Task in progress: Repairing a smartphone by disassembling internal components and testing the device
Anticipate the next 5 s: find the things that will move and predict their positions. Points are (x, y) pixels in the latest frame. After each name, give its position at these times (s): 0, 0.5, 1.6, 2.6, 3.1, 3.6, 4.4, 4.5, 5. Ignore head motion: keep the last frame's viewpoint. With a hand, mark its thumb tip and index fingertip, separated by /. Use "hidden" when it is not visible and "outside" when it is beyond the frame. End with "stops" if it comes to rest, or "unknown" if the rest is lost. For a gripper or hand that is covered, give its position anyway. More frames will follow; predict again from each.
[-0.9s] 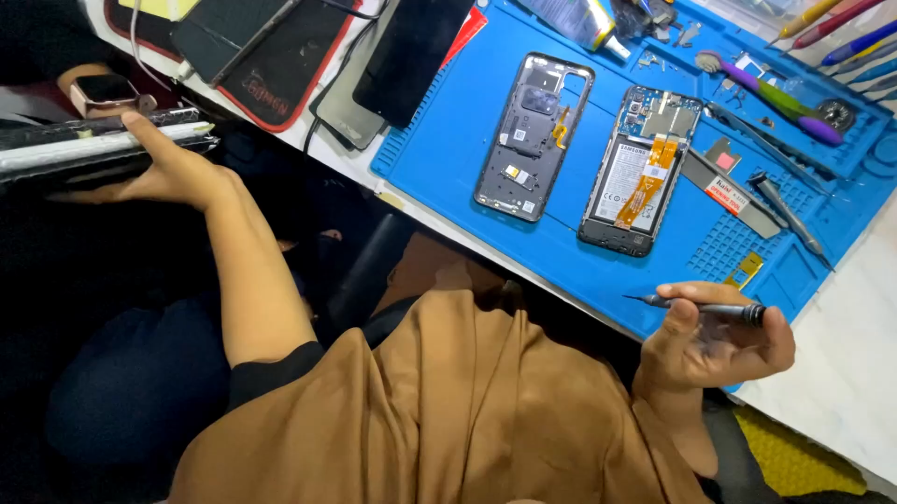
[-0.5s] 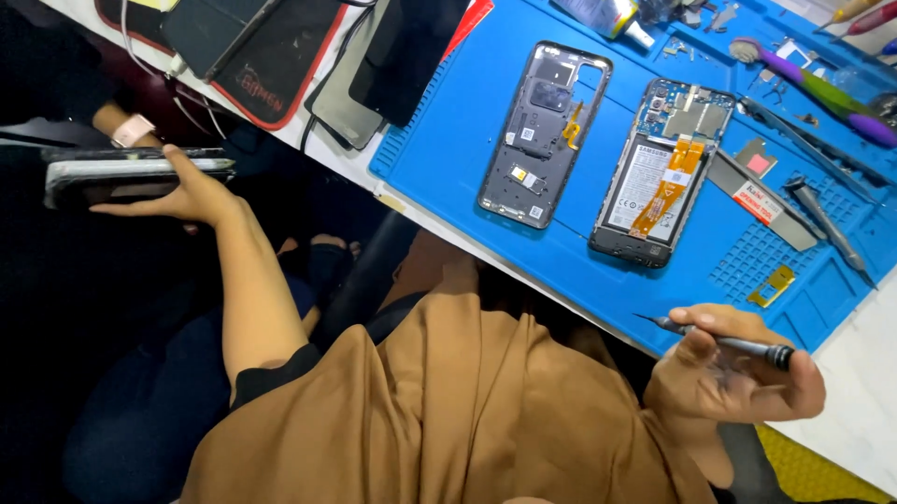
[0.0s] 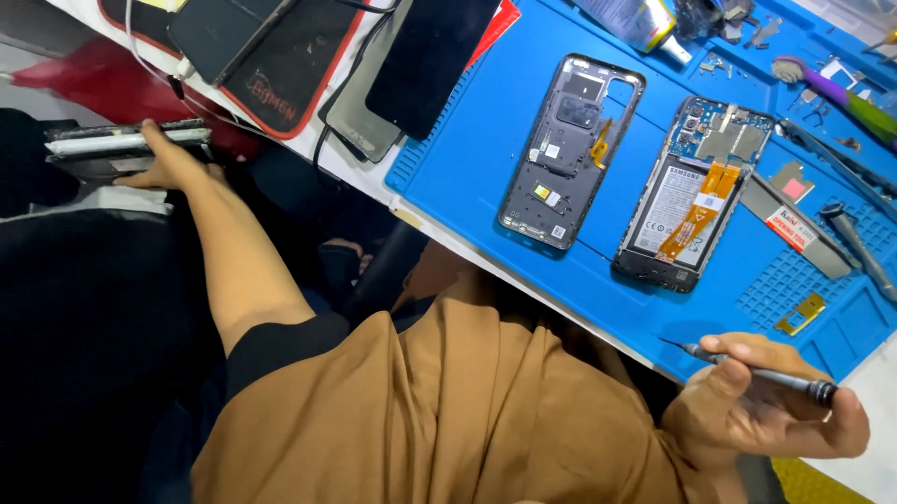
black tablet case with white stylus: (126, 147) (140, 177) (116, 179) (144, 168) hidden hidden hidden hidden hidden
gray precision screwdriver: (754, 371) (754, 350) (745, 334) (740, 325) (785, 338) (835, 336) outside stops
left hand: (150, 127)/(116, 176) (110, 158)/(149, 179) (135, 156)/(154, 177) (201, 162)/(184, 170) unknown
right hand: (736, 358)/(840, 388) (736, 341)/(845, 357) (736, 322)/(829, 336) (728, 315)/(822, 321) (760, 325)/(860, 361) (718, 382)/(784, 404) outside outside outside

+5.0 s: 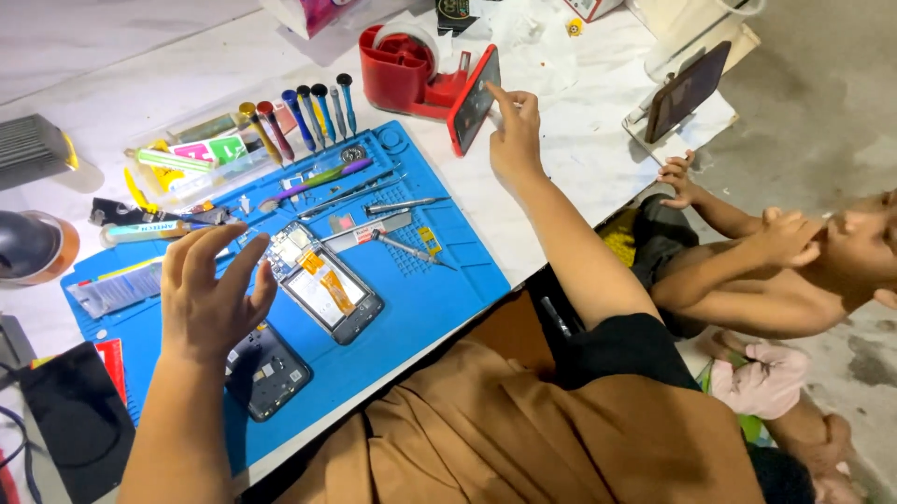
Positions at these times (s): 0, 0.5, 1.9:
smartphone in red case: (475, 99) (475, 99) (315, 265)
left hand: (262, 254)/(265, 239) (249, 261)/(249, 241) (177, 316)/(284, 262)
right hand: (508, 141)/(487, 88) (510, 114)/(512, 73) (391, 237)/(269, 255)

